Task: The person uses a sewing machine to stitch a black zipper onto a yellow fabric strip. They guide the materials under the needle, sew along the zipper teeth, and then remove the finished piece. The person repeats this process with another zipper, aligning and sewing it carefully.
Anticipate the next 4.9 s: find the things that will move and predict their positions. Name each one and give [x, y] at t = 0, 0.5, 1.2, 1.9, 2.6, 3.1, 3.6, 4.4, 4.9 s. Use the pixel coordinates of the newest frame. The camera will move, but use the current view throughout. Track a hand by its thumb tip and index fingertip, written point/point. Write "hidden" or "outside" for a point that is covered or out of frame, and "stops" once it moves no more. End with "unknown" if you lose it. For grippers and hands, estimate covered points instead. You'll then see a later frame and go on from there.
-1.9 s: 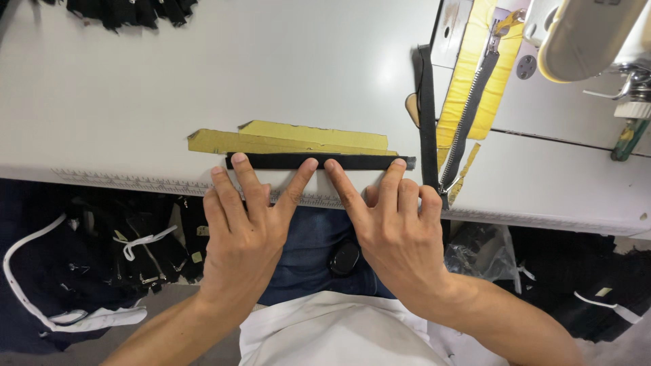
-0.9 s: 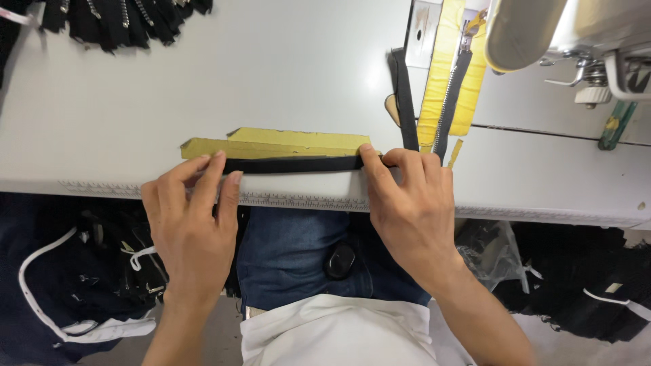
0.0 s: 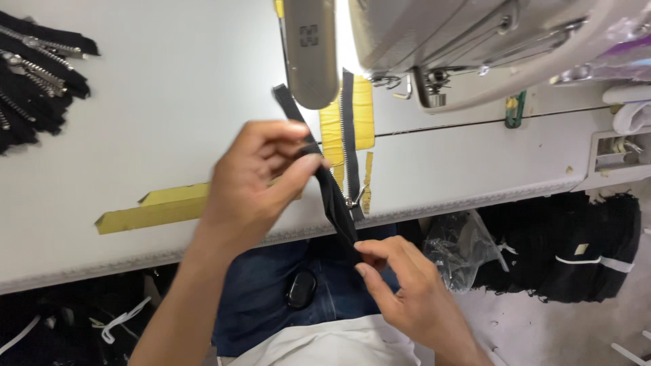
black fabric strip: [336, 206] [357, 173] [340, 176] [337, 183] [341, 170] [353, 168] [352, 170] [353, 172] [350, 166]
black metal-toothed zipper: [350, 153] [350, 153] [350, 153] [350, 153] [322, 185] [334, 187] stops
left hand: [308, 164]/[300, 141] [361, 114]/[361, 103] [338, 124]/[345, 132] [342, 125]/[344, 137] [312, 105]/[316, 112] [312, 112]/[325, 114] [321, 110]/[323, 122] [301, 111]/[321, 113] [302, 119]/[325, 131]
right hand: [362, 267]/[358, 244] [357, 139]/[362, 112] [346, 136]/[367, 102] [362, 126]/[363, 119] [369, 105]/[384, 126] [371, 119]/[397, 133] [354, 115]/[379, 134] [351, 122]/[379, 138] [373, 118]/[369, 135]

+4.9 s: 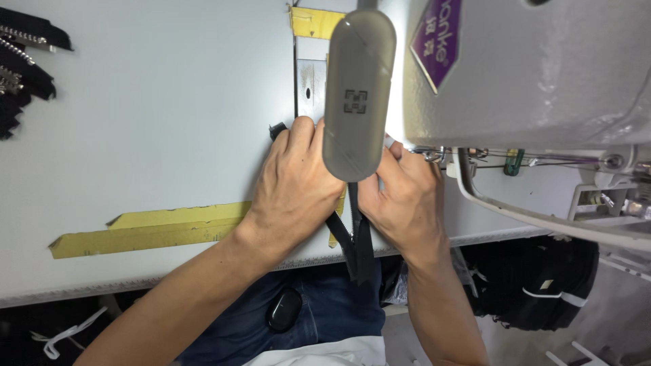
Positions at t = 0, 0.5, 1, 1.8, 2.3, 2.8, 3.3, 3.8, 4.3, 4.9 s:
black fabric strip: [355, 205] [354, 207] [353, 200] [372, 205] [363, 203] [363, 196] [363, 193] [368, 187] [354, 187] [356, 183]
black metal-toothed zipper: [340, 229] [340, 222] [337, 217] [329, 208] [332, 213] [336, 213] [334, 209] [329, 202] [315, 178] [317, 174]
left hand: [309, 149]/[332, 165] [316, 146]/[331, 151] [330, 131]/[330, 135] [312, 297]/[304, 271] [359, 260]/[374, 259] [367, 261]/[378, 271] [367, 266]/[365, 288] [352, 253]/[350, 234] [331, 236]/[344, 220] [338, 224]/[343, 204]
right hand: [383, 155]/[378, 173] [383, 150]/[376, 165] [374, 152]/[362, 135] [382, 262]/[380, 256] [371, 285]/[381, 273] [390, 300]/[408, 289] [380, 275]/[377, 228] [367, 217]/[368, 204] [357, 223]/[352, 204] [362, 218]/[349, 203]

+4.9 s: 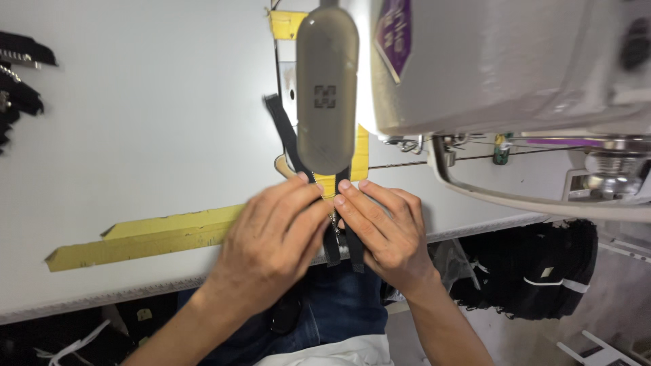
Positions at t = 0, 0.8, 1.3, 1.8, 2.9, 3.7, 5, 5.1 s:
black fabric strip: [344, 179] [348, 198] [277, 211] [309, 206] [345, 176] [341, 213] [272, 203] [272, 204]
black metal-toothed zipper: [303, 171] [361, 197] [351, 199] [340, 217] [320, 187] [305, 177] [326, 211] [327, 211]
left hand: [325, 218]/[330, 199] [334, 208]/[340, 185] [306, 193]/[305, 192] [316, 200]/[308, 184] [339, 218]/[346, 201] [332, 221]/[345, 203] [300, 199]/[284, 177] [300, 200]/[284, 178]
right hand: [351, 213]/[337, 199] [349, 239]/[339, 239] [361, 192]/[368, 172] [341, 179]/[340, 166] [356, 192]/[355, 184] [354, 184]/[343, 174] [337, 170]/[346, 158] [337, 166]/[343, 154]

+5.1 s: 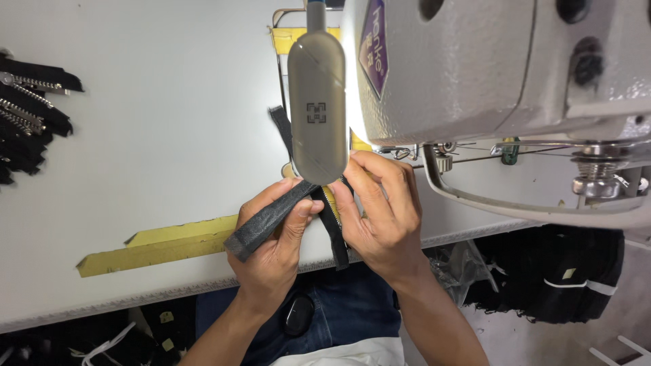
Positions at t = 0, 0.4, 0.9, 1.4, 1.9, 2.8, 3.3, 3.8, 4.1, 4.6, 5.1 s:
black fabric strip: [278, 210] [286, 215] [313, 223] [336, 206] [346, 193] [352, 212] [349, 189] stops
black metal-toothed zipper: [329, 217] [329, 219] [328, 213] [309, 188] [308, 190] [326, 200] [316, 172] [317, 184] [317, 187] [319, 191] [319, 194]
left hand: [305, 206]/[288, 186] [313, 211]/[292, 188] [334, 221]/[314, 206] [331, 238]/[344, 220] [333, 248]/[354, 230] [356, 186]/[343, 170] [355, 202]/[339, 190] [339, 211]/[338, 202] [344, 216]/[339, 202] [344, 218]/[346, 203] [345, 223]/[347, 205]
right hand: [339, 173]/[343, 161] [334, 179]/[336, 176] [337, 196]/[332, 188] [346, 223]/[341, 196] [355, 214]/[350, 204] [370, 207]/[359, 208] [355, 222]/[354, 210] [350, 223]/[356, 197] [353, 220]/[352, 209] [354, 223]/[354, 211] [357, 226]/[354, 210]

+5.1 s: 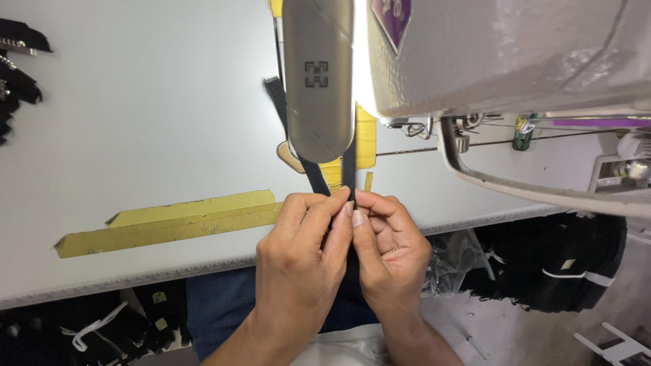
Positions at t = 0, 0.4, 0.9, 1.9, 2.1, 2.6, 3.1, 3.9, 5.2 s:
black fabric strip: [349, 173] [350, 172] [314, 178] [351, 187] [348, 189] [347, 193] [349, 140] [345, 151] [347, 146]
black metal-toothed zipper: [316, 179] [316, 178] [329, 201] [307, 172] [321, 201] [319, 197] [324, 195] stops
left hand: [344, 210]/[347, 191] [358, 219]/[353, 195] [301, 195]/[311, 189] [363, 236]/[348, 187] [306, 162]/[312, 147] [295, 122]/[306, 129] [321, 119]/[340, 91] [301, 117]/[295, 131] [307, 105]/[302, 80]
right hand: [357, 214]/[354, 196] [369, 224]/[357, 198] [359, 242]/[345, 221] [365, 173]/[342, 169] [356, 170]/[341, 161] [353, 172]/[337, 158] [375, 176]/[342, 159] [351, 169]/[339, 157] [350, 165]/[339, 151]

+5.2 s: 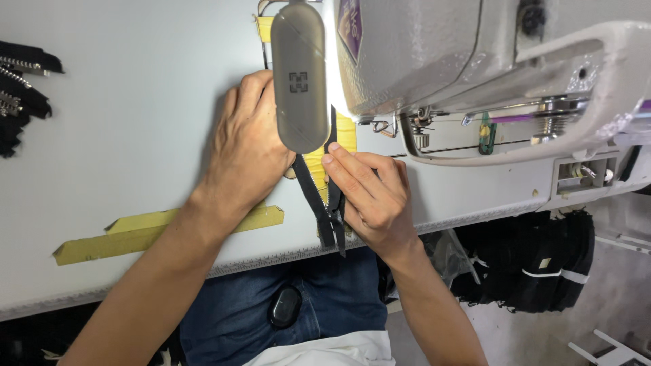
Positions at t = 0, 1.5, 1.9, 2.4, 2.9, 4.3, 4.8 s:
black fabric strip: [333, 153] [330, 167] [320, 179] [316, 185] [320, 188] stops
black metal-toothed zipper: [311, 193] [339, 178] [338, 185] [337, 185] [331, 191] [306, 195] [306, 194]
left hand: [296, 118]/[291, 96] [328, 203]/[325, 187] [317, 234]/[317, 221] [300, 251]/[316, 238] [315, 252]/[327, 252] [310, 264]/[308, 252] [314, 272]/[311, 264]
right hand: [336, 169]/[326, 157] [335, 250]/[324, 238] [340, 248]/[342, 242] [332, 238]/[335, 225] [333, 238]/[334, 223] [327, 247]/[339, 204] [327, 250]/[338, 210]

